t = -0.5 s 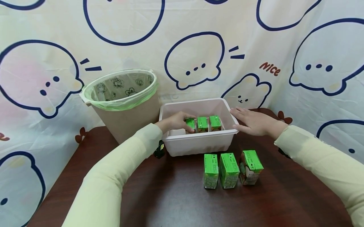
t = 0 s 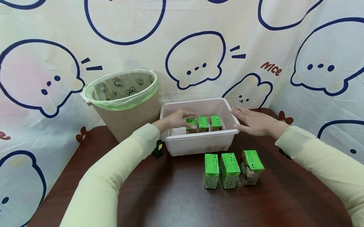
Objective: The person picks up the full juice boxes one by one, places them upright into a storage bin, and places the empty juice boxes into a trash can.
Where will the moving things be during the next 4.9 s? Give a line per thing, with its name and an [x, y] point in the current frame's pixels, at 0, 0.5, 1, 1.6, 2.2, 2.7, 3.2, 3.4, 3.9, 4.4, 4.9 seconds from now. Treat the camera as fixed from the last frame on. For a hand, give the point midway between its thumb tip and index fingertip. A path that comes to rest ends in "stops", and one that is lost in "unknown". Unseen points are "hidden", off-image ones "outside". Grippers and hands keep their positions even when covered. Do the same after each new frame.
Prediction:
dented green and brown juice box: [251, 168] [251, 168] [251, 168] [251, 168] [251, 168] [251, 168] [251, 168] [251, 168] [251, 166] [254, 151] [247, 134]
left hand: [192, 121] [188, 111] [174, 110] [137, 106] [109, 100] [106, 99] stops
right hand: [229, 118] [229, 118] [231, 120] [241, 124] [249, 138] [248, 155] [247, 161] [245, 161] [246, 159] [250, 146] [244, 130]

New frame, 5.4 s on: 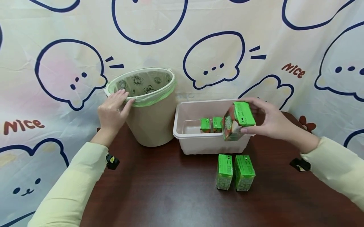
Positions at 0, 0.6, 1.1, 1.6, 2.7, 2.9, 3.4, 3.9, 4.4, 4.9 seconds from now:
dented green and brown juice box: [238, 121] [202, 101] [178, 76] [159, 62] [148, 78] [148, 79] [148, 81] [149, 91] hidden hidden
right hand: [235, 116] [198, 95] [173, 69] [153, 58] [141, 76] [142, 78] [141, 82] [143, 78] [146, 77] [161, 79]

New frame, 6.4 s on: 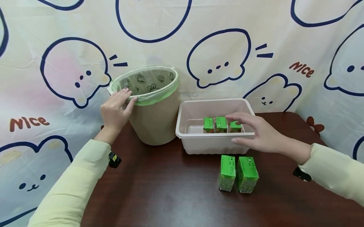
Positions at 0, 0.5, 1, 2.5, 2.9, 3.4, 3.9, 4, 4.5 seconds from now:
green juice box: [247, 175] [247, 175] [247, 175] [247, 170] [247, 163] [247, 152] [245, 135] [242, 133] [221, 115]
right hand: [225, 129] [237, 149] [240, 161] [238, 164] [239, 156] [240, 146] [237, 129] [234, 126] [214, 107]

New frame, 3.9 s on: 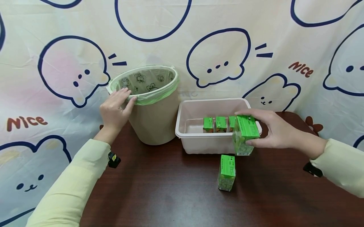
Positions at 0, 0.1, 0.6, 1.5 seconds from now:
green juice box: [245, 135] [242, 133] [222, 115] hidden
right hand: [237, 129] [234, 125] [214, 106] unknown

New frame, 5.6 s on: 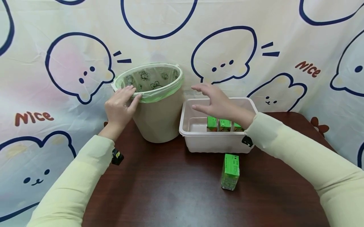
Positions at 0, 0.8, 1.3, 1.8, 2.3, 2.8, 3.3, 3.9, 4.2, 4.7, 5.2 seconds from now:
green juice box: [230, 172] [230, 172] [230, 172] [230, 172] [230, 172] [230, 172] [225, 169] [210, 153] [200, 140] [184, 108] [165, 72]
right hand: [188, 97] [207, 135] [220, 155] [225, 165] [225, 167] [224, 167] [219, 163] [206, 149] [197, 136] [181, 102] [161, 66]

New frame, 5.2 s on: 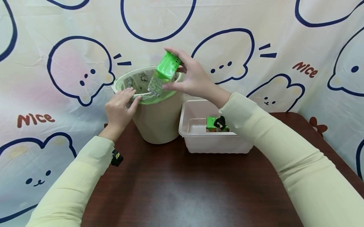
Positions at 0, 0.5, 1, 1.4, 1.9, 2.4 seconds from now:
green juice box: [164, 74] [151, 69] [150, 74] [151, 77] [154, 78] hidden
right hand: [160, 68] [146, 63] [145, 70] [146, 75] [149, 76] unknown

